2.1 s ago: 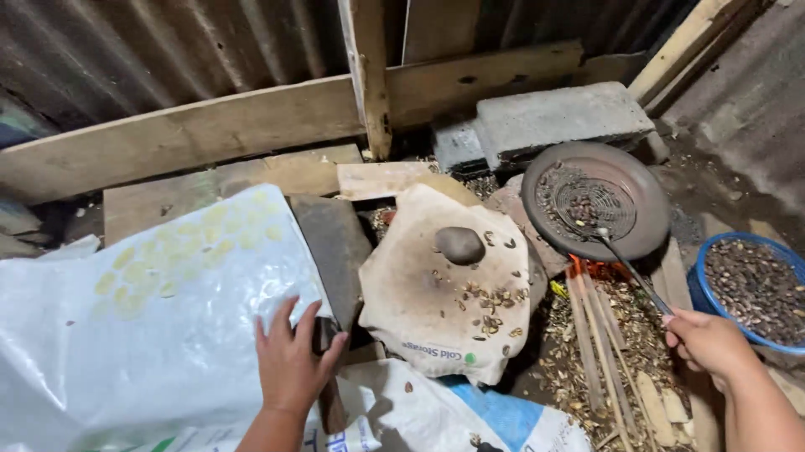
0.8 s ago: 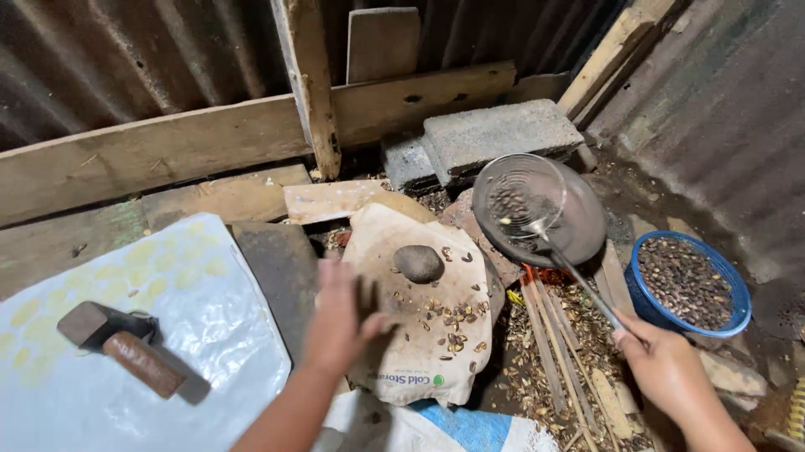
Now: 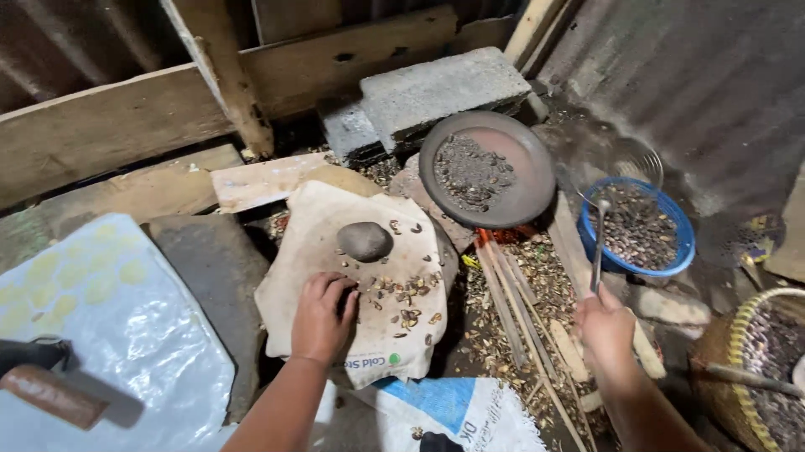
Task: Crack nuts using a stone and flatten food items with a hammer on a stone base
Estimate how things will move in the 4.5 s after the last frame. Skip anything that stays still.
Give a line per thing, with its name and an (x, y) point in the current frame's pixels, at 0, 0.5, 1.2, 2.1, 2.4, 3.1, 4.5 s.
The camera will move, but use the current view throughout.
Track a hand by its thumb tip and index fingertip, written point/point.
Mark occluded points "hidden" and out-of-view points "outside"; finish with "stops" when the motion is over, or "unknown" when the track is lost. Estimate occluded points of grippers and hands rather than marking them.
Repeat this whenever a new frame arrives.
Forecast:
wire skimmer with metal handle: (602, 207) (624, 222) stops
perforated ladle with wooden handle: (786, 387) (786, 387) (613, 153) (512, 165) (511, 201) (518, 170) (496, 187)
right hand: (588, 298)/(597, 283) (744, 367)/(697, 338) (630, 278)/(646, 237) (572, 271)/(564, 239) (574, 261)/(560, 249) (562, 268)/(564, 242) (512, 306)/(537, 278)

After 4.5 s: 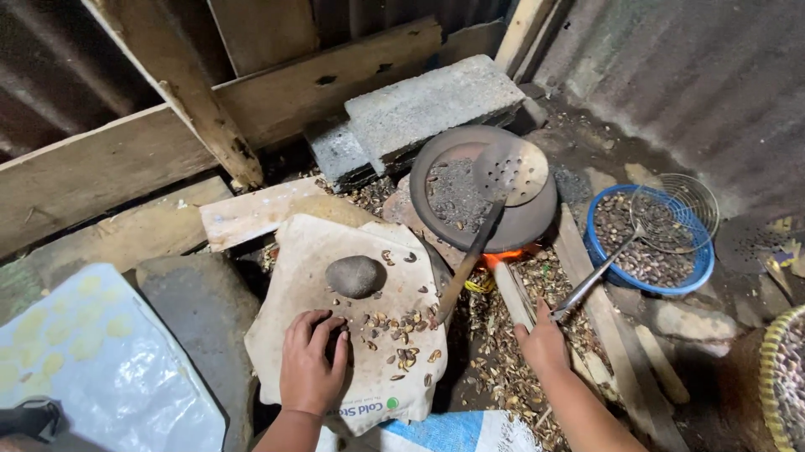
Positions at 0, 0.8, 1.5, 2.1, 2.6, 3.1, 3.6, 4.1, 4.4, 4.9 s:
rounded gray stone: (355, 276) (366, 294) (364, 309) (335, 326) (347, 324) (327, 327) (347, 326) (350, 296) (339, 297) (339, 295)
bunch of thin firewood sticks: (521, 308) (469, 324) stops
left hand: (346, 336)/(341, 321) (358, 330)/(347, 325) (333, 336)/(327, 327) (335, 338)/(329, 315) (331, 337)/(328, 327) (333, 337)/(318, 309) (326, 327)/(322, 303) (344, 316)/(338, 302) (321, 328)/(321, 314) (318, 326)/(314, 322)
right hand: (520, 329)/(545, 297) (356, 313)/(357, 284) (359, 321)/(360, 295) (346, 342)/(344, 308) (347, 338)/(346, 308) (332, 335)/(331, 302) (353, 333)/(356, 302) (352, 312)/(356, 282) (336, 306)/(337, 276) (343, 309)/(338, 287)

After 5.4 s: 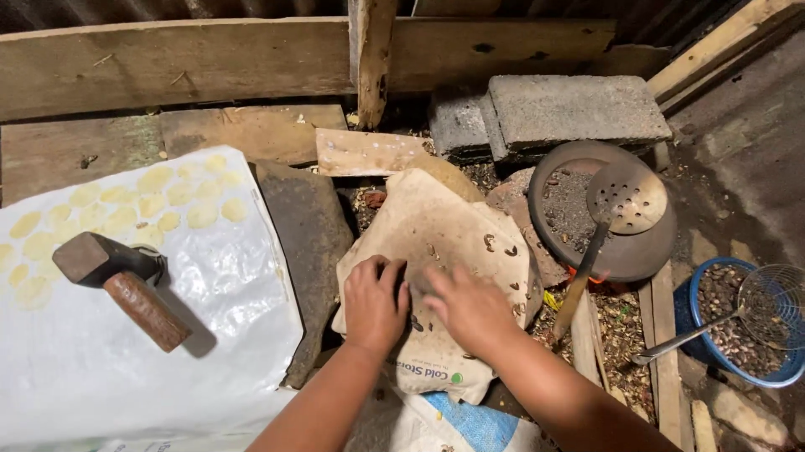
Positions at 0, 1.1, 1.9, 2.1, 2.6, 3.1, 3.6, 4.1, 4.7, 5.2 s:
rounded gray stone: (430, 284) (440, 271) (432, 271) (434, 277) (417, 284) (442, 261) (456, 266) stops
handful of pale yellow nut kernels: hidden hidden hidden hidden hidden hidden (440, 314) (440, 314) (440, 314) (471, 319)
left hand: (409, 292)/(406, 269) (407, 291)/(405, 278) (398, 299)/(401, 281) (401, 293)/(399, 284) (404, 293)/(399, 277) (411, 292)/(402, 284) (385, 321)/(389, 298) (416, 423)/(430, 407) (404, 306)/(409, 300) (379, 293)/(383, 293)
right hand: (430, 298)/(432, 264) (437, 276)/(443, 252) (433, 277)/(440, 249) (428, 294)/(433, 269) (416, 293)/(418, 264) (436, 279)/(429, 252) (470, 445)/(471, 447) outside (451, 332)/(450, 327) (452, 322)/(450, 317)

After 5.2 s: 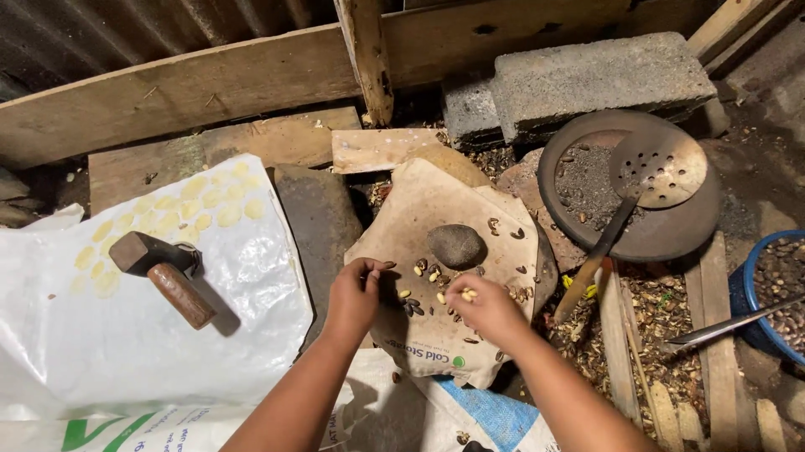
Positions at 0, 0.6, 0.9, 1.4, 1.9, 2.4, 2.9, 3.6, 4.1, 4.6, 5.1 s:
square-headed hammer with wooden handle: (161, 274) (161, 274) (161, 274) (161, 274) (161, 274) (161, 274) (163, 278) (238, 200) (256, 209) (242, 217) (246, 207)
handful of pale yellow nut kernels: (465, 295) (432, 308) (415, 315) (386, 326) (384, 326) (364, 312) outside hidden hidden hidden hidden
left hand: (380, 272)/(385, 272) (411, 273)/(419, 266) (402, 269)/(404, 268) (375, 300)/(402, 306) (374, 303)/(397, 302) (363, 280)/(380, 278) outside/(6, 247) (262, 236)/(261, 237) (222, 245)/(226, 240) (257, 240)/(245, 232) (209, 248)/(207, 244)
right hand: (452, 300)/(451, 295) (442, 283)/(439, 271) (446, 283)/(445, 276) (440, 291)/(436, 282) (418, 293)/(411, 291) (419, 291)/(412, 273) (190, 299)/(216, 270) (250, 225)/(273, 212) (251, 234)/(293, 225) (241, 229)/(273, 242) (248, 230)/(282, 231)

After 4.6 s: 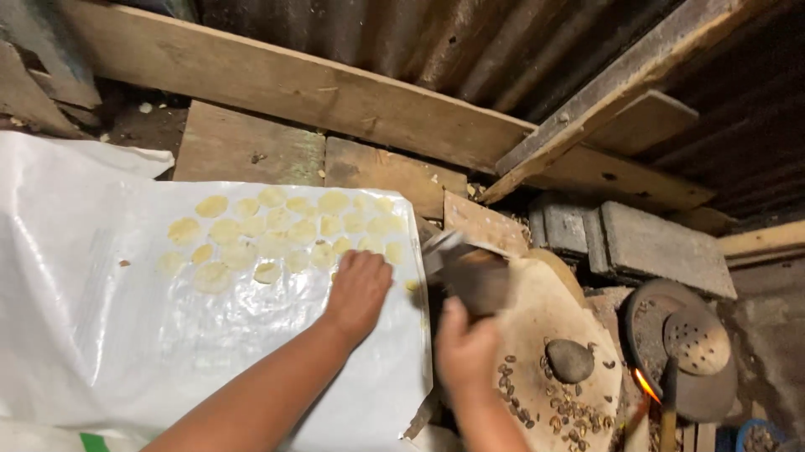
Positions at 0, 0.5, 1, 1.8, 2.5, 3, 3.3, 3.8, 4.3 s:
square-headed hammer with wooden handle: (475, 291) (453, 272) (428, 272) (398, 269) (405, 256) (404, 248) (399, 244) (365, 270) (389, 243)
left hand: (395, 285)/(389, 274) (358, 281)/(354, 275) (371, 275)/(369, 273) (347, 280)/(347, 275) (343, 280)/(336, 279) (324, 285)/(329, 277) (346, 275)/(345, 273) (325, 292)/(318, 272) (343, 277)/(341, 255)
right hand: (447, 294)/(456, 311) (431, 289)/(449, 296) (421, 291)/(430, 296) (394, 282)/(421, 282) (400, 280)/(418, 286) (402, 266)/(417, 281) (403, 265)/(412, 278) (367, 283)/(389, 287) (388, 262)/(409, 281)

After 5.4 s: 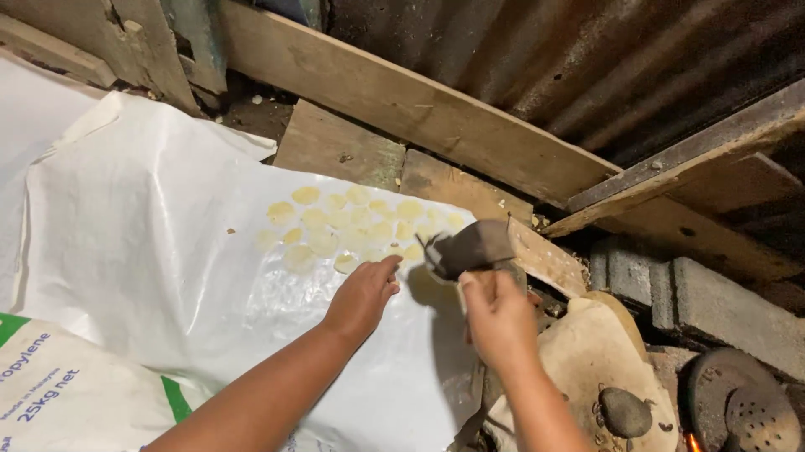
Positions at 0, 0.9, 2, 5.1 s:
square-headed hammer with wooden handle: (474, 260) (413, 285) (389, 283) (363, 300)
perforated ladle with wooden handle: (745, 437) (745, 437) (745, 437) outside
left hand: (395, 289)/(400, 261) (349, 311)/(360, 294) (319, 290)/(323, 266) (404, 398)/(421, 398)
right hand: (468, 283)/(476, 302) (406, 306)/(423, 312) (378, 303)/(402, 309) outside

